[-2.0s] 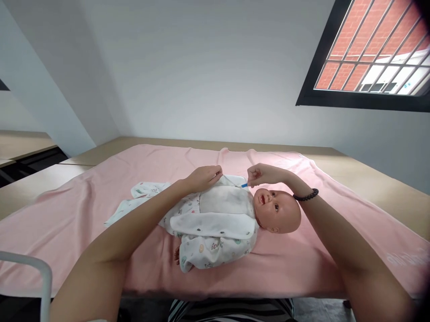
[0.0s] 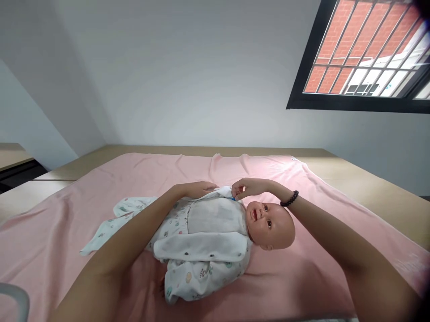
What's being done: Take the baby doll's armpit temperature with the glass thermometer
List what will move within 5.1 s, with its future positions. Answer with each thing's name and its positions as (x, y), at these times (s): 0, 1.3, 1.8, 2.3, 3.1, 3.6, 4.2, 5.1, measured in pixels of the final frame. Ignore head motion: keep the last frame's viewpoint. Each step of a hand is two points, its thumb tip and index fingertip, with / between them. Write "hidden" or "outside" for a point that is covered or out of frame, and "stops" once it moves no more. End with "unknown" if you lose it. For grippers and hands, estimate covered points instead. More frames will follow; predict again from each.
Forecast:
left hand: (217, 191)/(221, 191) (208, 197)/(215, 188) (187, 197)/(193, 193) (177, 202)/(179, 205) (190, 254)/(195, 249) (195, 267)/(188, 252) (206, 205)/(205, 206) (236, 221)/(240, 216)
right hand: (236, 200)/(235, 199) (248, 192)/(234, 189) (254, 196)/(240, 195) (260, 225)/(240, 213) (246, 257)/(240, 262) (243, 221)/(247, 226) (242, 212)/(247, 218) (243, 212)/(241, 214)

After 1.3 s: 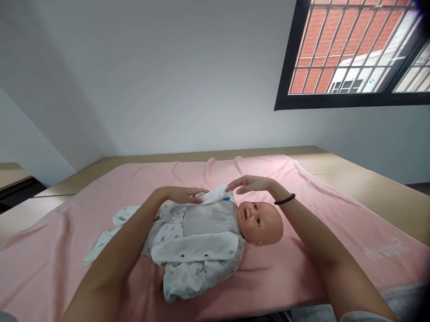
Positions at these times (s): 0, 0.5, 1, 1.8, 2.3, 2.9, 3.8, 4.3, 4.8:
left hand: (202, 202)/(210, 193) (181, 204)/(188, 200) (172, 209)/(174, 212) (186, 257)/(191, 252) (190, 269)/(183, 255) (199, 209)/(199, 211) (228, 222)/(232, 218) stops
right hand: (238, 195)/(226, 192) (244, 198)/(231, 198) (248, 225)/(232, 215) (238, 255)/(232, 260) (233, 222)/(237, 226) (234, 214)/(238, 219) (235, 214)/(233, 216) (235, 212)/(231, 213) (236, 214)/(240, 219)

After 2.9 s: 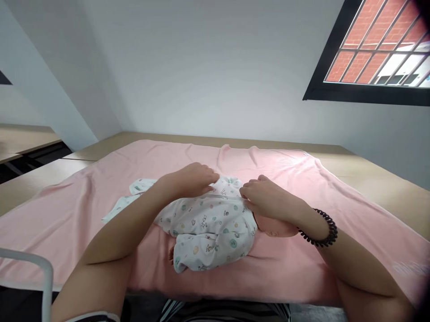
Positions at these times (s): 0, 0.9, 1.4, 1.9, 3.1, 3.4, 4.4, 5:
left hand: (214, 189)/(213, 191) (242, 206)/(246, 203) (240, 206)/(246, 203) (240, 203)/(243, 203) (237, 202)/(237, 202) (242, 202)/(240, 204) (225, 202)/(221, 202) (244, 204)/(238, 203)
right hand: (249, 199)/(253, 205) (249, 199)/(247, 201) (250, 197)/(245, 198) (250, 199)/(254, 206) (255, 202)/(246, 200) (246, 198)/(250, 203) (236, 218)/(231, 215) (253, 202)/(254, 210)

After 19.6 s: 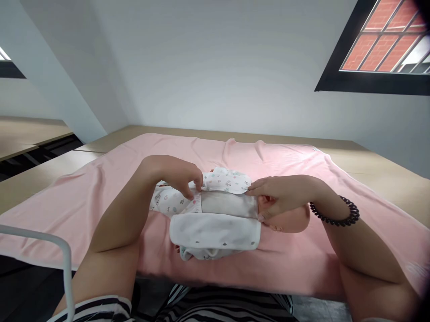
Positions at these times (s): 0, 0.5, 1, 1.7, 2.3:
glass thermometer with blue end: hidden (244, 179) (244, 179) (243, 180) (251, 151)
left hand: (193, 200)/(199, 194) (209, 167)/(211, 163) (201, 174)/(207, 173) (200, 174)/(205, 172) (217, 158)/(223, 146)
right hand: (262, 220)/(253, 211) (259, 180)/(246, 168) (257, 182)/(244, 172) (256, 187)/(243, 184) (266, 150)/(269, 147)

